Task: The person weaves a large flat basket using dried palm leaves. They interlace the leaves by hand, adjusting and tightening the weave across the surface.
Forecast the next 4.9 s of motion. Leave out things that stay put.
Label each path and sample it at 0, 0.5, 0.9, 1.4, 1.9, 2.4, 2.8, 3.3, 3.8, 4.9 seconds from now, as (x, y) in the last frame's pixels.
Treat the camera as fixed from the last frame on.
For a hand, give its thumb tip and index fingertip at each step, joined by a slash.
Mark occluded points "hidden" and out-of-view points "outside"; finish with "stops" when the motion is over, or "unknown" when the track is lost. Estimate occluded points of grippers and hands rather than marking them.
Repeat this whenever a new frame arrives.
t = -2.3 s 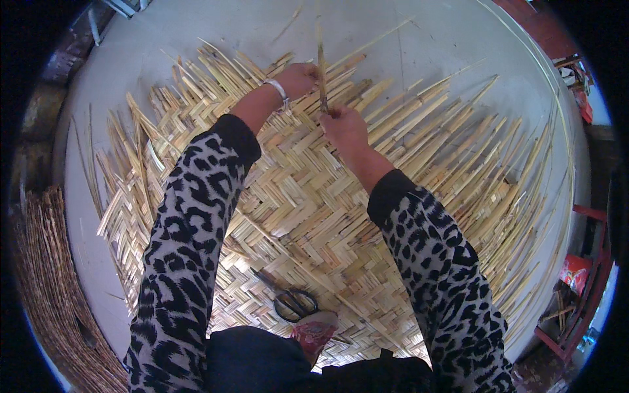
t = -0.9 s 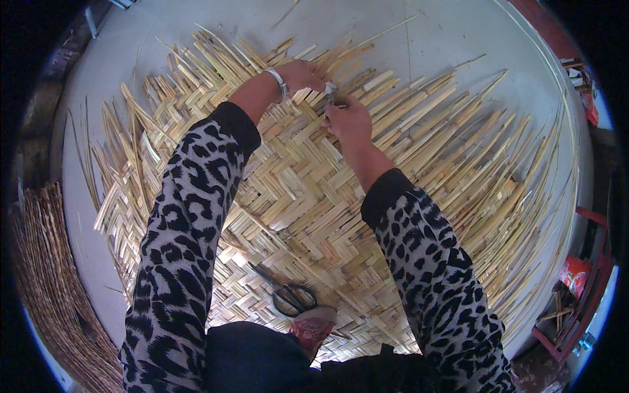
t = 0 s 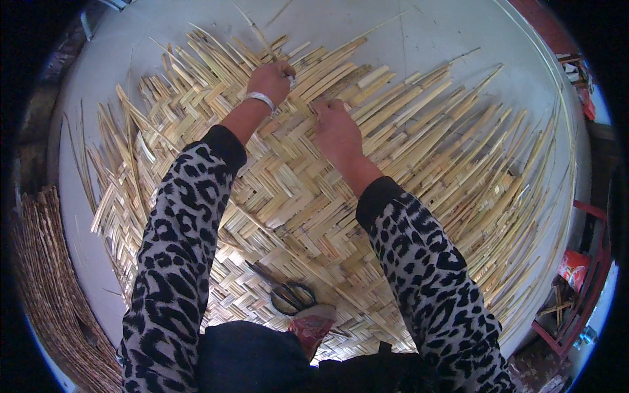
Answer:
long pale leaf strip: (281, 243) (281, 243) (281, 243) (363, 256) (360, 242) (414, 284) (407, 309) (416, 322) (407, 292) (423, 300)
left hand: (287, 79)/(291, 70) (283, 102)/(279, 88) (311, 146)/(307, 138) (365, 273)/(356, 266) (355, 260)/(341, 249) (330, 264)/(317, 259) (348, 252)/(337, 244) (389, 236)/(397, 223) (397, 311)/(405, 301) (405, 300)/(411, 293)
right hand: (321, 121)/(316, 107) (323, 224)/(318, 200) (356, 307)/(357, 294) (395, 301)/(398, 296) (435, 304)/(440, 306) (481, 333)/(485, 332) (457, 371)/(460, 372) (442, 367)/(443, 369) outside outside

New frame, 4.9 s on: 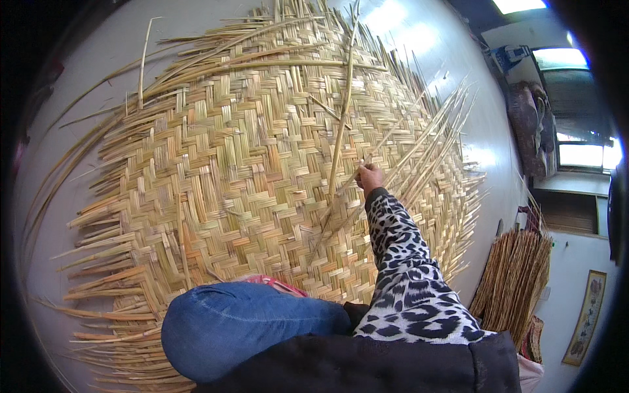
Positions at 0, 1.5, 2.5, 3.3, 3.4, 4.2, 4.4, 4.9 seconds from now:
long pale leaf strip: (184, 257) (177, 253) (176, 250) (173, 301) (179, 312) (173, 373) stops
long tan leaf strip: (395, 172) (387, 182) (373, 172) (287, 130) (270, 134) (161, 324) (166, 325) (172, 332)
thin dried leaf strip: (371, 157) (372, 139) (372, 139) hidden hidden hidden hidden hidden
left hand: (212, 335)/(204, 333) (211, 337)/(203, 335) (209, 338)/(201, 337) (202, 347)/(195, 348) (198, 345)/(192, 347) (185, 346)/(185, 345) (192, 347)/(189, 345) (197, 348)/(199, 348)
right hand: (359, 164)/(357, 167) (384, 182)/(381, 185) (371, 168)/(369, 172) (286, 127)/(287, 132) (269, 131)/(270, 135) (168, 317)/(179, 321) (172, 319)/(183, 321) (182, 327)/(188, 327)

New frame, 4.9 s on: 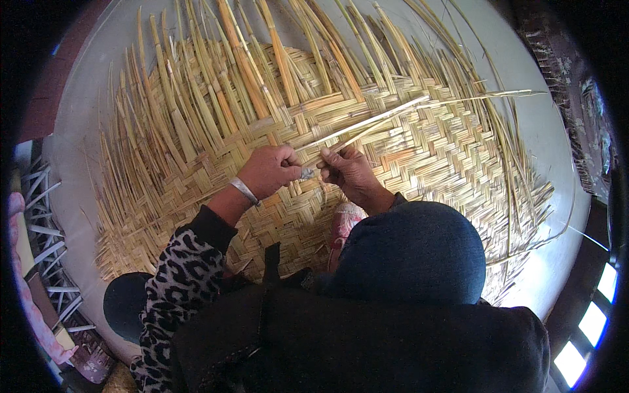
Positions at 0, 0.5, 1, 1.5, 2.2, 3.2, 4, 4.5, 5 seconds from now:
long tan leaf strip: (346, 143) (357, 139) (363, 133) (356, 133) (356, 137) (358, 114) (345, 106) (357, 113) (272, 118)
left hand: (302, 170)/(294, 170) (298, 171)/(285, 178) (275, 182)/(268, 186) (281, 149)/(270, 145) (267, 170)/(252, 176) (130, 202)/(127, 214) (108, 220)/(108, 226) (100, 234)/(100, 238) (123, 219)/(123, 214)
right hand: (325, 149)/(323, 156) (342, 138)/(336, 146) (373, 124)/(367, 125) (350, 132)/(345, 132) (347, 135)/(344, 136) (415, 102)/(414, 103) (453, 85)/(452, 86) (493, 92)/(493, 92) (501, 79)/(503, 84)

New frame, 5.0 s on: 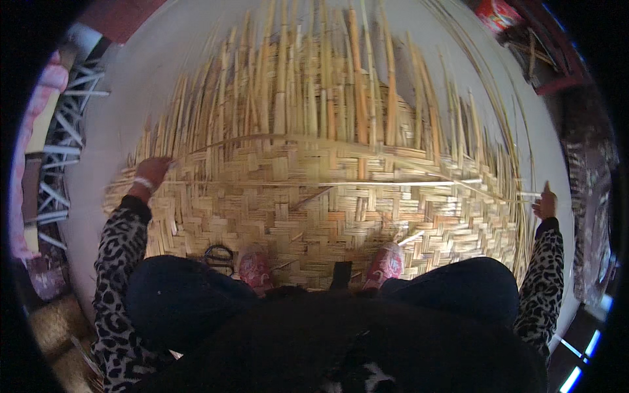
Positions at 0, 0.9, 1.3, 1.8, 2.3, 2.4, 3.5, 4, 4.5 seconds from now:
long tan leaf strip: (369, 150) (377, 95) (338, 103) (338, 97) (337, 98) (337, 97) (335, 114) stops
left hand: (165, 165)/(166, 161) (246, 121)/(246, 105) (275, 120)/(266, 122) (277, 119)/(270, 124) (254, 80)/(272, 87) (256, 78)/(274, 86) (325, 105)/(324, 110) (325, 88)/(321, 89) (245, 76)/(250, 69)
right hand: (536, 184)/(536, 188) (381, 104)/(381, 102) (334, 108)/(335, 108) (332, 100)/(334, 101) (331, 107)/(333, 106) (330, 105)/(332, 104) (340, 107)/(336, 110) (334, 114)/(331, 114) (339, 121)/(338, 120)

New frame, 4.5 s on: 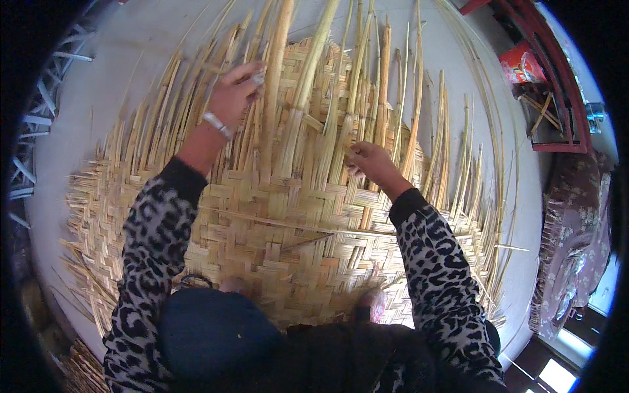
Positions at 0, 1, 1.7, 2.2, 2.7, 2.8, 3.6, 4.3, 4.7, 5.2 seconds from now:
long pale leaf strip: (290, 224) (290, 224) (290, 224) (290, 224) (290, 224) (290, 224) (271, 224) (253, 217) (243, 197) (197, 122)
long tan leaf strip: (346, 149) (277, 160) (286, 172) (277, 168) (298, 173) (299, 174) (254, 163) stops
left hand: (258, 79)/(264, 71) (207, 167)/(204, 155) (260, 155)/(256, 150) (220, 161)/(208, 162) (250, 169)/(239, 168) (253, 169)/(240, 165) (252, 224)/(258, 221) (219, 203)/(220, 207) (175, 190)/(174, 191) (101, 182)/(117, 172)
right hand: (351, 157)/(349, 154) (353, 178)/(352, 168) (353, 171)/(358, 172) (344, 171)/(351, 174) (344, 181)/(350, 181) (343, 181)/(348, 180) (293, 233)/(296, 233) (287, 234)/(296, 230) (333, 217)/(341, 208) (368, 73)/(371, 69)

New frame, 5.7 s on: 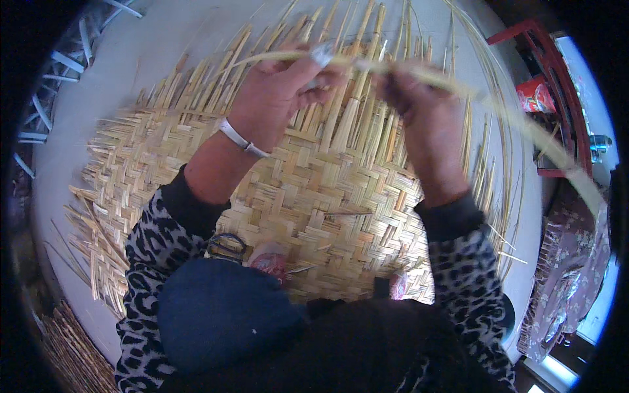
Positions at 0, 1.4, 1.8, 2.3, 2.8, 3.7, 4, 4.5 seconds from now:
long pale leaf strip: (432, 79) (386, 136) (400, 151) (390, 135) (388, 136) (381, 143) (356, 129) (343, 154)
left hand: (312, 59)/(332, 57) (259, 92)/(259, 95) (328, 113)/(321, 108) (347, 113)/(336, 114) (350, 73)/(366, 89) (356, 75)/(360, 72) (293, 100)/(298, 91) (258, 118)/(263, 108)
right hand: (407, 71)/(397, 68) (430, 171)/(432, 168) (414, 152)/(412, 151) (393, 136)/(394, 135) (399, 133)/(396, 132) (388, 144)/(381, 140) (395, 151)/(396, 153) (387, 162)/(391, 161)

